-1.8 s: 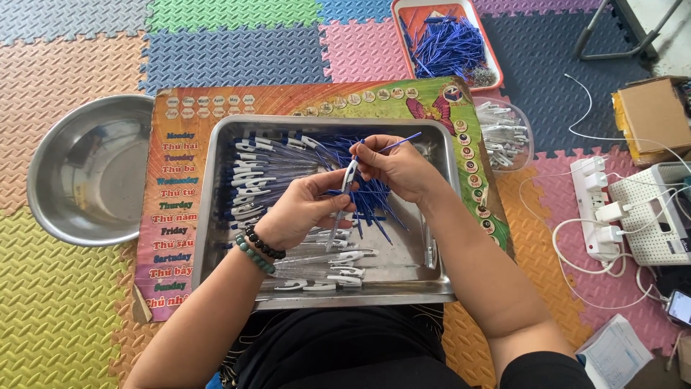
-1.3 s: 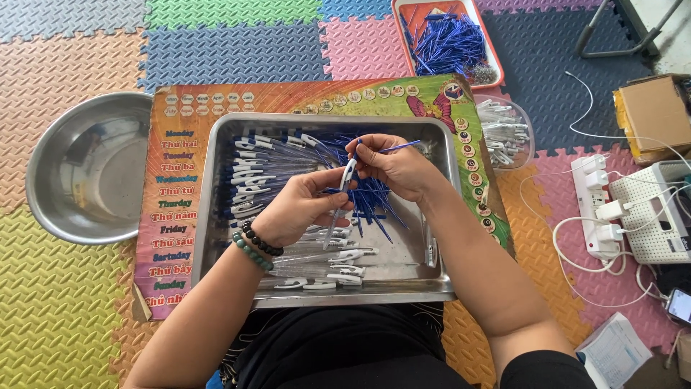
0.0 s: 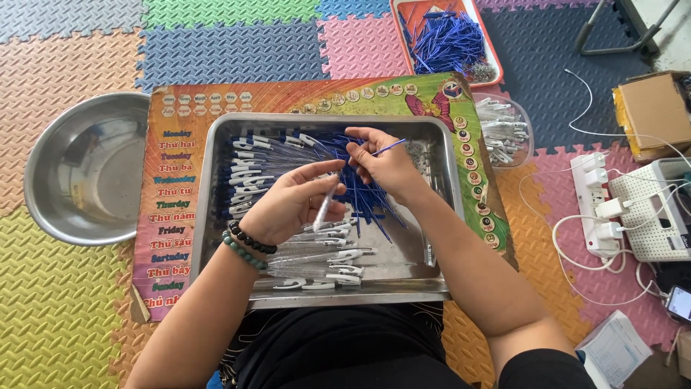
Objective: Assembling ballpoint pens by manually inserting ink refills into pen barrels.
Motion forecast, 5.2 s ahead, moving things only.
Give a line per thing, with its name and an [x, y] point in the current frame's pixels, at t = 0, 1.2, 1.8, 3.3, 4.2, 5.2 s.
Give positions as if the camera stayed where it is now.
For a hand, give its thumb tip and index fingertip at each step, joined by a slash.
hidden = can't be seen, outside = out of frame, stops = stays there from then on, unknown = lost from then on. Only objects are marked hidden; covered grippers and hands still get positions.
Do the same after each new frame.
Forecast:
clear pen barrel with white clip: [327, 201] [324, 219] [304, 230] hidden hidden hidden
clear pen barrel with white clip: hidden hidden hidden hidden [317, 156] [333, 172]
blue ink refill: [383, 149] [441, 124] [428, 119] [384, 116] [349, 141] [386, 129]
blue ink refill with spring: [345, 165] [412, 115] hidden hidden hidden hidden
left hand: [330, 178]/[338, 162] [334, 217]/[340, 197] [308, 233]/[306, 226] [267, 216]/[278, 221] [297, 152]/[305, 138] [334, 170]/[332, 144]
right hand: [347, 141]/[347, 134] [413, 103]/[411, 112] [421, 114]/[423, 124] [366, 142]/[376, 139] [348, 160]/[345, 163] [356, 146]/[350, 142]

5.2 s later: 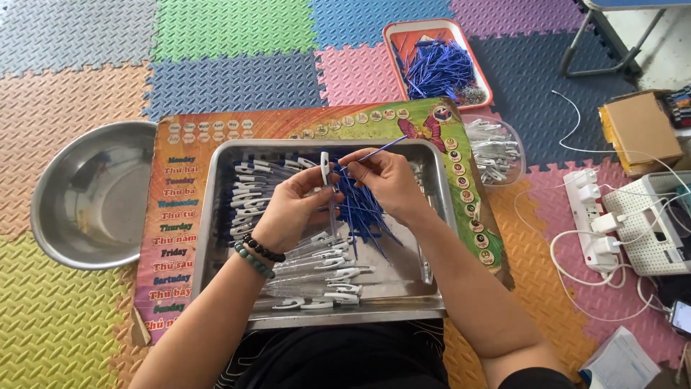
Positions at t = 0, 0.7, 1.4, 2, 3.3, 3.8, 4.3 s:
clear pen barrel with white clip: [329, 192] [330, 192] [332, 193] [333, 193] [343, 218] stops
blue ink refill: [378, 150] [367, 163] [361, 170] [393, 150] [384, 162] [386, 163] [393, 160]
left hand: [330, 190]/[328, 166] [330, 189]/[327, 163] [333, 191]/[326, 165] [334, 192]/[334, 166] [343, 215]/[349, 191] stops
right hand: [351, 167]/[345, 163] [335, 177]/[342, 170] [333, 180]/[338, 176] [360, 162]/[363, 149] [350, 162]/[349, 174] [356, 160]/[348, 168] [362, 158]/[352, 161]

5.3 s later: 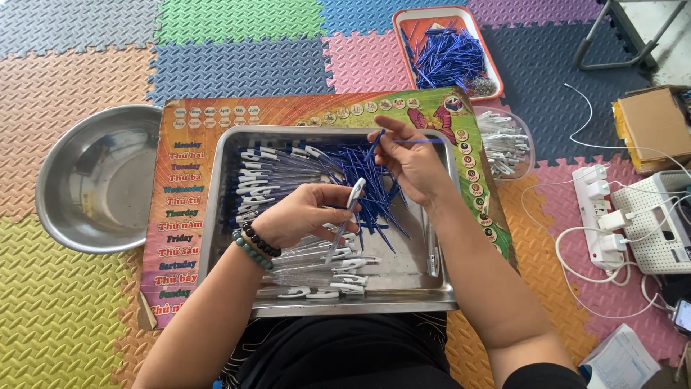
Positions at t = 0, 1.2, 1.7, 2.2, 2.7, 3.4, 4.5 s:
clear pen barrel with white clip: [344, 219] [325, 200] [331, 222] [305, 234] hidden hidden hidden
blue ink refill: [411, 142] [395, 151] [429, 140] [433, 130] [387, 161] [380, 133] [381, 149]
blue ink refill with spring: [371, 151] [356, 155] [399, 131] hidden hidden hidden hidden
left hand: [350, 217]/[358, 194] [329, 177]/[338, 162] [343, 206]/[348, 185] [319, 226]/[323, 215] [268, 215]/[268, 216] [234, 242]/[245, 233] [337, 180]/[330, 146]
right hand: [382, 136]/[378, 118] [368, 145]/[356, 148] [394, 133]/[393, 134] [429, 136]/[431, 140] [363, 171]/[369, 173] [357, 162]/[366, 165] [346, 162]/[353, 156]

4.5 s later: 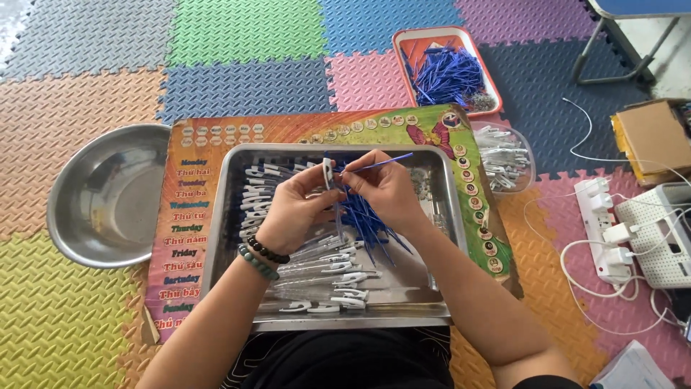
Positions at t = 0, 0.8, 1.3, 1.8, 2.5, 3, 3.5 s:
clear pen barrel with white clip: [334, 199] [335, 198] [336, 199] [340, 208] [341, 222] [330, 225] [314, 211]
blue ink refill: [378, 164] [370, 177] [362, 192] [396, 171] [405, 165] hidden hidden
left hand: [335, 194]/[328, 161] [339, 196]/[326, 161] [340, 197]/[325, 164] [346, 205]/[338, 177] [350, 225]/[350, 197] [338, 214]/[338, 180] [325, 191]/[332, 182]
right hand: [344, 176]/[350, 171] [339, 189]/[339, 182] [335, 190]/[335, 187] [356, 168]/[353, 163] [365, 151]/[358, 155] [344, 185]/[359, 169] [344, 177]/[336, 190]

